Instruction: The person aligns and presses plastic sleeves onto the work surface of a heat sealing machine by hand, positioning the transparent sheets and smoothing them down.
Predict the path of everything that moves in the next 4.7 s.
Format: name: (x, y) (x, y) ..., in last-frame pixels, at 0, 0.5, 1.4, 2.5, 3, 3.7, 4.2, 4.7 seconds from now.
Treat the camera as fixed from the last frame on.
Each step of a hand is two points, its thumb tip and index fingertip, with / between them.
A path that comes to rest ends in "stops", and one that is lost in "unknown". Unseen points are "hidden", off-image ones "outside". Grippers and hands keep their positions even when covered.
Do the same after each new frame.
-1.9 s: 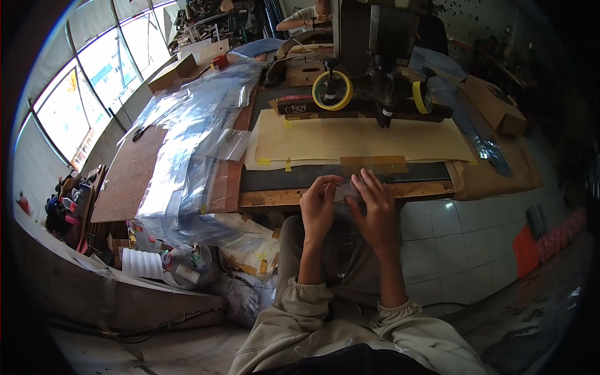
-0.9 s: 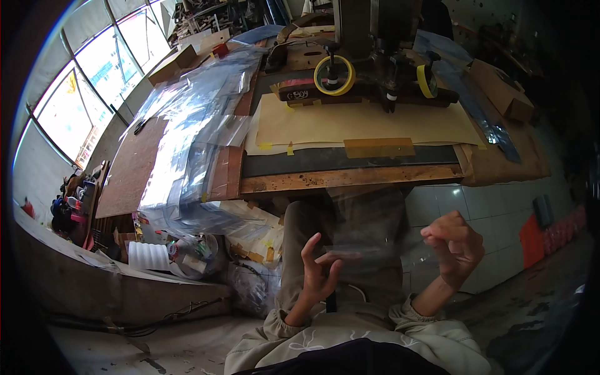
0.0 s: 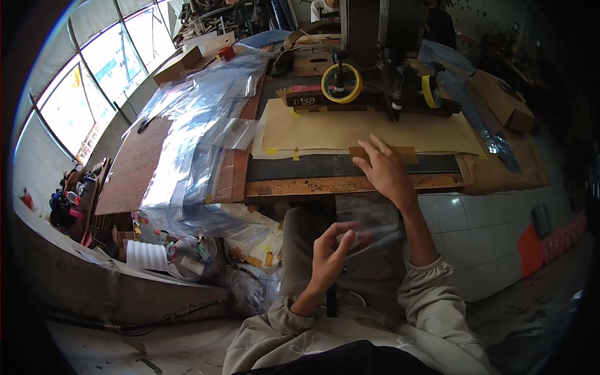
long clear plastic sleeve: (366, 208) (363, 189) (361, 189) (358, 187) stops
left hand: (351, 230)/(356, 222) (348, 197)/(354, 195) (350, 189)/(350, 186) (346, 186)/(345, 179) (345, 185)/(345, 180) (345, 185)/(345, 181) (345, 184)/(344, 178) (345, 183)/(340, 179)
right hand: (360, 156)/(368, 134) (342, 145)/(355, 127) (333, 149)/(346, 132) (330, 146)/(342, 127) (332, 146)/(343, 128) (332, 147)/(342, 128) (333, 145)/(344, 126) (366, 181)/(368, 168)

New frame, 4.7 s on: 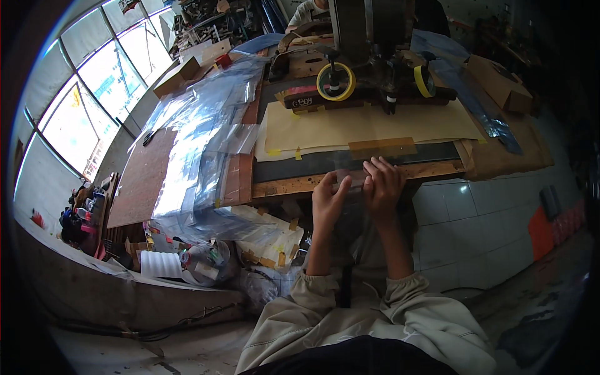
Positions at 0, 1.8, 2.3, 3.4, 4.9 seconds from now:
long clear plastic sleeve: (356, 183) (355, 183) (357, 182) (377, 219) (337, 244)
left hand: (347, 179)/(343, 176) (347, 181)/(344, 178) (347, 181)/(345, 177) (362, 257)/(361, 247) (229, 248)/(231, 237)

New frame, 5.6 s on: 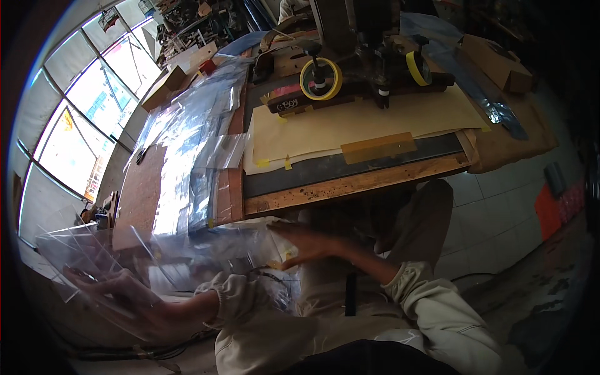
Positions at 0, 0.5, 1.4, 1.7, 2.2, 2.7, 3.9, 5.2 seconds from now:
long clear plastic sleeve: (183, 258) (193, 239) (165, 258) (157, 254) (111, 228) (112, 183) (373, 214) (388, 221)
left hand: (106, 307)/(86, 282) (111, 265)/(99, 237) (69, 262)/(58, 239) (55, 233)/(41, 222) (53, 202)/(43, 189) (51, 184)/(43, 168) (321, 266)/(319, 265) (380, 257)/(385, 257)
right hand: (281, 270)/(272, 226) (324, 250)/(327, 240) (384, 259)/(382, 251) (352, 263)/(346, 256) (217, 273)/(188, 215) (224, 239)/(219, 211) (418, 152)/(393, 139) (455, 196)/(389, 203)

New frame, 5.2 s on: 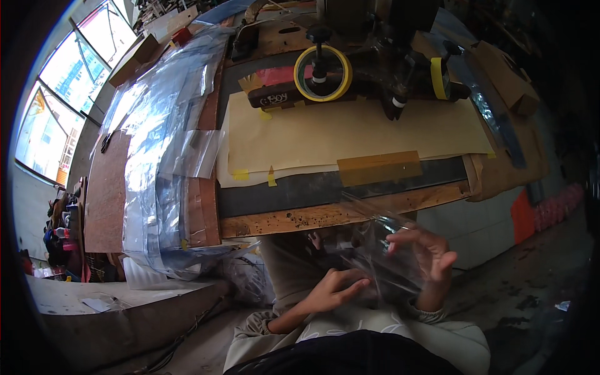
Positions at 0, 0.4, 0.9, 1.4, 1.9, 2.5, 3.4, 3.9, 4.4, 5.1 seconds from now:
long clear plastic sleeve: (380, 253) (327, 246) (346, 240) (334, 235) (342, 227) (349, 230) (357, 232) (353, 224) stops
left hand: (365, 283)/(369, 279) (335, 298)/(336, 279) (331, 290)/(347, 264) (322, 265)/(353, 243) (340, 271)/(312, 239) (357, 293)/(368, 274) (355, 289)/(361, 288) (351, 276)/(358, 274) (346, 270)/(354, 270) (350, 268)/(358, 267)
right hand: (462, 259)/(386, 240) (336, 299)/(318, 278) (347, 275)/(346, 255) (375, 206)/(369, 206) (369, 185)/(350, 159) (378, 186)/(368, 161) (377, 186)/(370, 164) (373, 171)/(363, 150) (373, 166)/(363, 146) (373, 162)/(363, 144)

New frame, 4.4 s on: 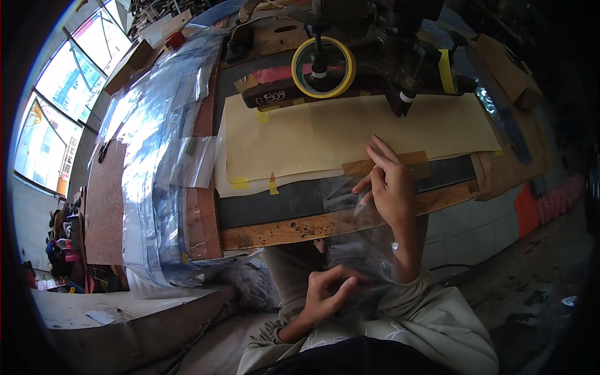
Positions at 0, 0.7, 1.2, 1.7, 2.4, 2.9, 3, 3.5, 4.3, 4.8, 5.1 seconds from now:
long clear plastic sleeve: (358, 227) (361, 226) (363, 230) (349, 239) (348, 241) (348, 242) (348, 242) (347, 241) (348, 242) (350, 249) (350, 249)
left hand: (354, 278)/(361, 278) (358, 276)/(366, 275) (358, 270)/(362, 270) (348, 276)/(349, 280) (347, 278)/(347, 280) (346, 277)/(346, 279) (346, 277)/(345, 279) (346, 277)/(346, 282) (348, 279)/(347, 283) (350, 287)/(349, 289) (348, 286)/(348, 288)
right hand: (378, 168)/(366, 146) (378, 164)/(366, 145) (373, 172)/(370, 152) (384, 230)/(382, 205) (383, 229)/(379, 203) unknown

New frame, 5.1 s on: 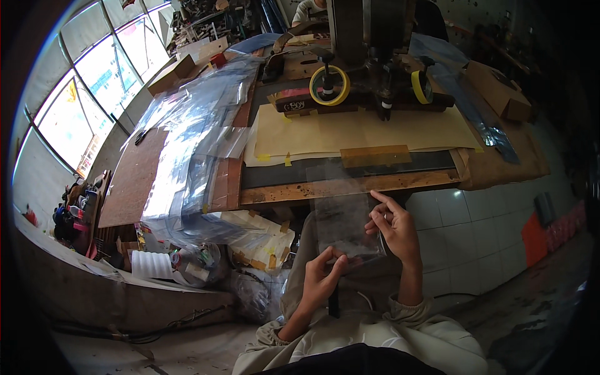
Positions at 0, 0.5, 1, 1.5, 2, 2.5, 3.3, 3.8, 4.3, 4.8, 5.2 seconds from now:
long clear plastic sleeve: (345, 220) (346, 223) (339, 217) (338, 214) (343, 213) (347, 214) (344, 217) (330, 241) (338, 250) (191, 278) (161, 291)
left hand: (343, 256)/(343, 262) (347, 267)/(341, 273) (335, 271)/(331, 278) (338, 271)/(335, 278) (345, 271)/(340, 277) (347, 271)/(342, 277) (339, 268)/(339, 268) (327, 264)/(330, 262) (299, 250)/(308, 250) outside (117, 350)/(106, 340)
right hand: (372, 212)/(371, 192) (373, 210)/(368, 195) (353, 146)/(356, 134) (329, 134)/(350, 114) (324, 139)/(337, 116) (322, 147)/(319, 125) (350, 173)/(337, 162) (345, 278)/(342, 265) (358, 282)/(356, 284) (326, 226)/(324, 225) (270, 326)/(268, 325)

